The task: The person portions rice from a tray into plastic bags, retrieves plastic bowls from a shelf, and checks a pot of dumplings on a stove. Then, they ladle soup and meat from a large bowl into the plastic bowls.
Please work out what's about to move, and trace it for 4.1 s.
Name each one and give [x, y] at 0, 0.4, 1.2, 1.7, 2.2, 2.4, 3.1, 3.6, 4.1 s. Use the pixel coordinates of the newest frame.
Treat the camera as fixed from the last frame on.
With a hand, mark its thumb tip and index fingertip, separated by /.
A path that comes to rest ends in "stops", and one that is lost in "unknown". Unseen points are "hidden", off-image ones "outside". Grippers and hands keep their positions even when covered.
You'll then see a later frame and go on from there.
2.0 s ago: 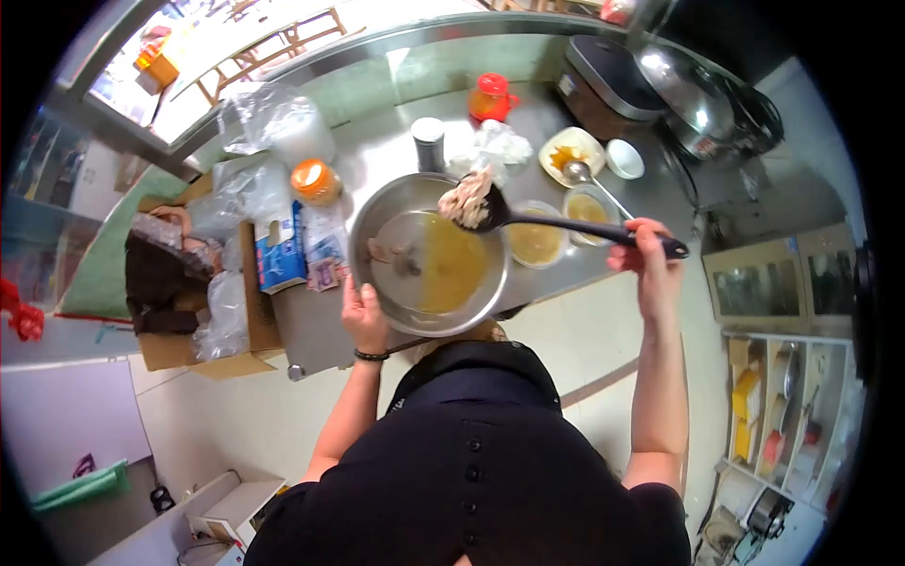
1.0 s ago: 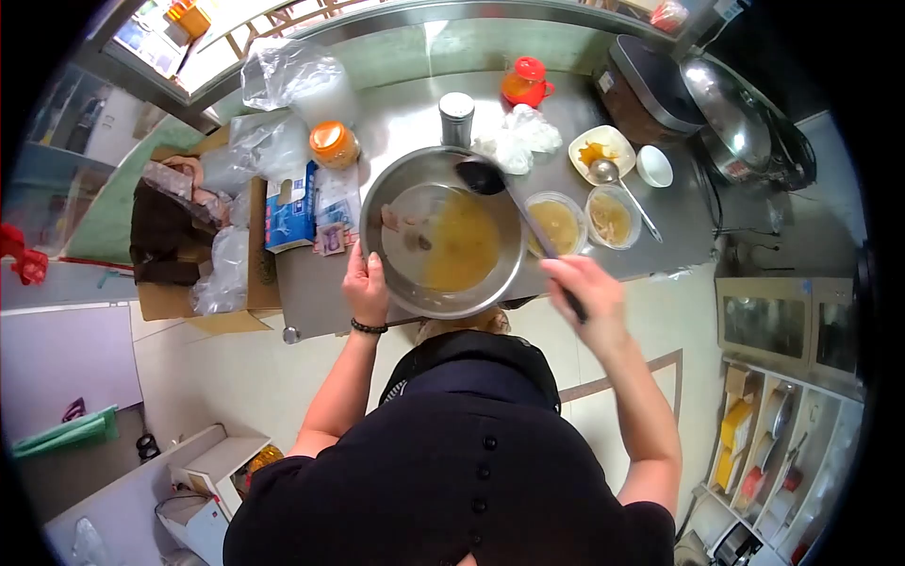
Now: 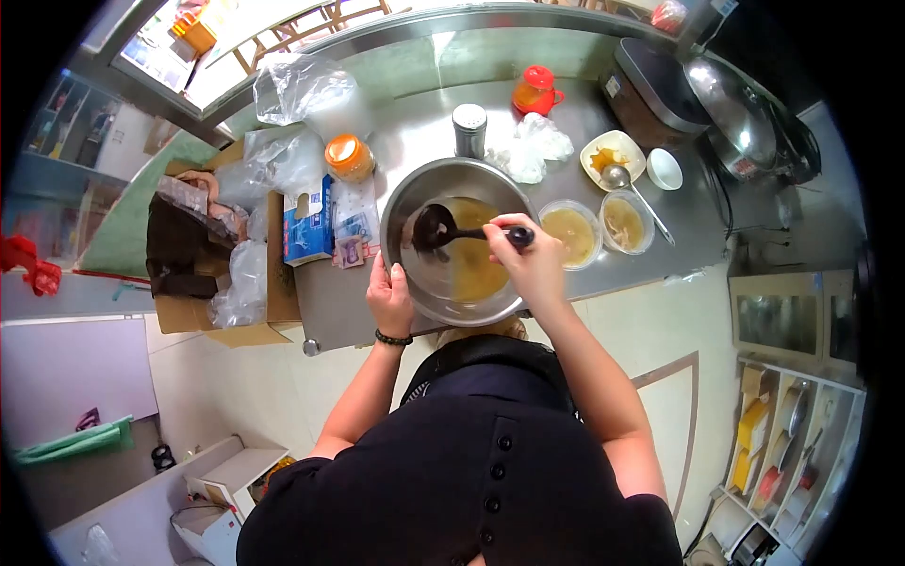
black plastic ladle: [468, 233] [430, 259] [661, 252] [512, 259] [505, 289] [509, 281] [519, 301] [616, 257] [586, 247]
left hand: [397, 268]/[383, 250] [396, 263]/[387, 246] [378, 266]/[369, 253] [379, 264]/[368, 254] [388, 252]/[375, 237] [382, 256]/[369, 242] [381, 251]/[371, 238] [377, 263]/[367, 251] [380, 261]/[367, 248]
right hand: [491, 231]/[495, 230] [437, 292]/[443, 280] [668, 301]/[670, 286] [540, 310]/[530, 297] [566, 288]/[556, 285] [554, 313]/[551, 304] [565, 326]/[560, 316] [641, 303]/[641, 291] [611, 303]/[613, 293]

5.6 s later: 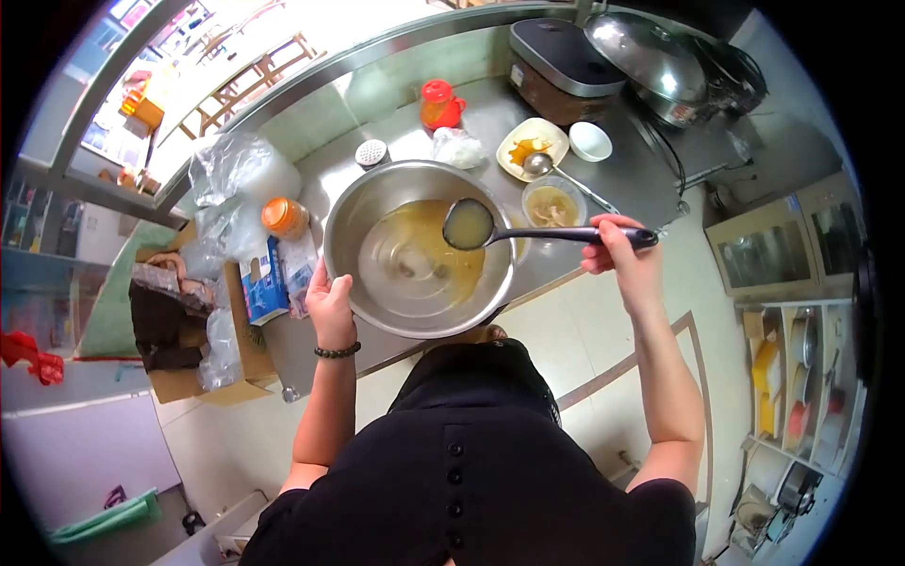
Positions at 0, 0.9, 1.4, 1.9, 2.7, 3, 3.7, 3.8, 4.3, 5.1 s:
large stainless steel bowl: [420, 249] [370, 280] [373, 286] [373, 285] [373, 285] [375, 285] [376, 286] [375, 286] [373, 287] [382, 282]
black plastic ladle: [543, 232] [615, 225] [531, 260] [527, 257] [533, 255] [534, 258] [439, 298] [455, 289] [535, 243] [473, 281]
left hand: [347, 276]/[333, 246] [313, 318]/[300, 296] [317, 325]/[305, 304] [316, 321]/[303, 298] [316, 320]/[303, 299] [317, 320]/[303, 297] [317, 320]/[303, 299] [317, 321]/[303, 300] [313, 320]/[301, 305] [322, 315]/[307, 295]
right hand: [607, 224]/[594, 221] [616, 279]/[618, 266] [554, 295]/[556, 284] [543, 301]/[542, 288] [556, 285]/[560, 275] [575, 274]/[573, 268] [484, 352]/[474, 340] [497, 324]/[491, 311] [569, 284]/[566, 272] [515, 272]/[508, 272]

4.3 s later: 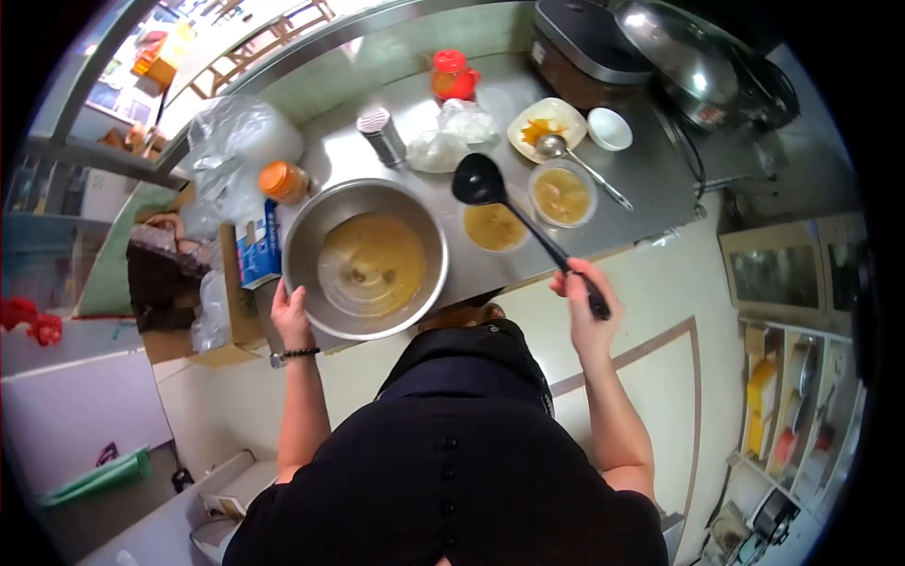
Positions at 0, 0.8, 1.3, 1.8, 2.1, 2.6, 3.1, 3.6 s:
large stainless steel bowl: [365, 259] [374, 255] [375, 255] [374, 256] [374, 256] [375, 261] [377, 281] [305, 425]
black plastic ladle: [534, 231] [464, 264] [596, 217] [625, 219] [587, 217] [544, 209] [412, 268] [302, 412]
left hand: [300, 289]/[290, 272] [309, 285]/[296, 263] [312, 287]/[299, 268] [314, 291]/[302, 274] [318, 297]/[311, 282] [324, 306]/[323, 299] [334, 333]/[334, 333] [321, 473]/[319, 467]
right hand: [566, 279]/[565, 265] [508, 259]/[502, 258] [651, 233]/[643, 227] [671, 237]/[665, 233] [629, 241]/[626, 232] [609, 224]/[601, 218] [458, 260]/[450, 250] [375, 391]/[366, 379]

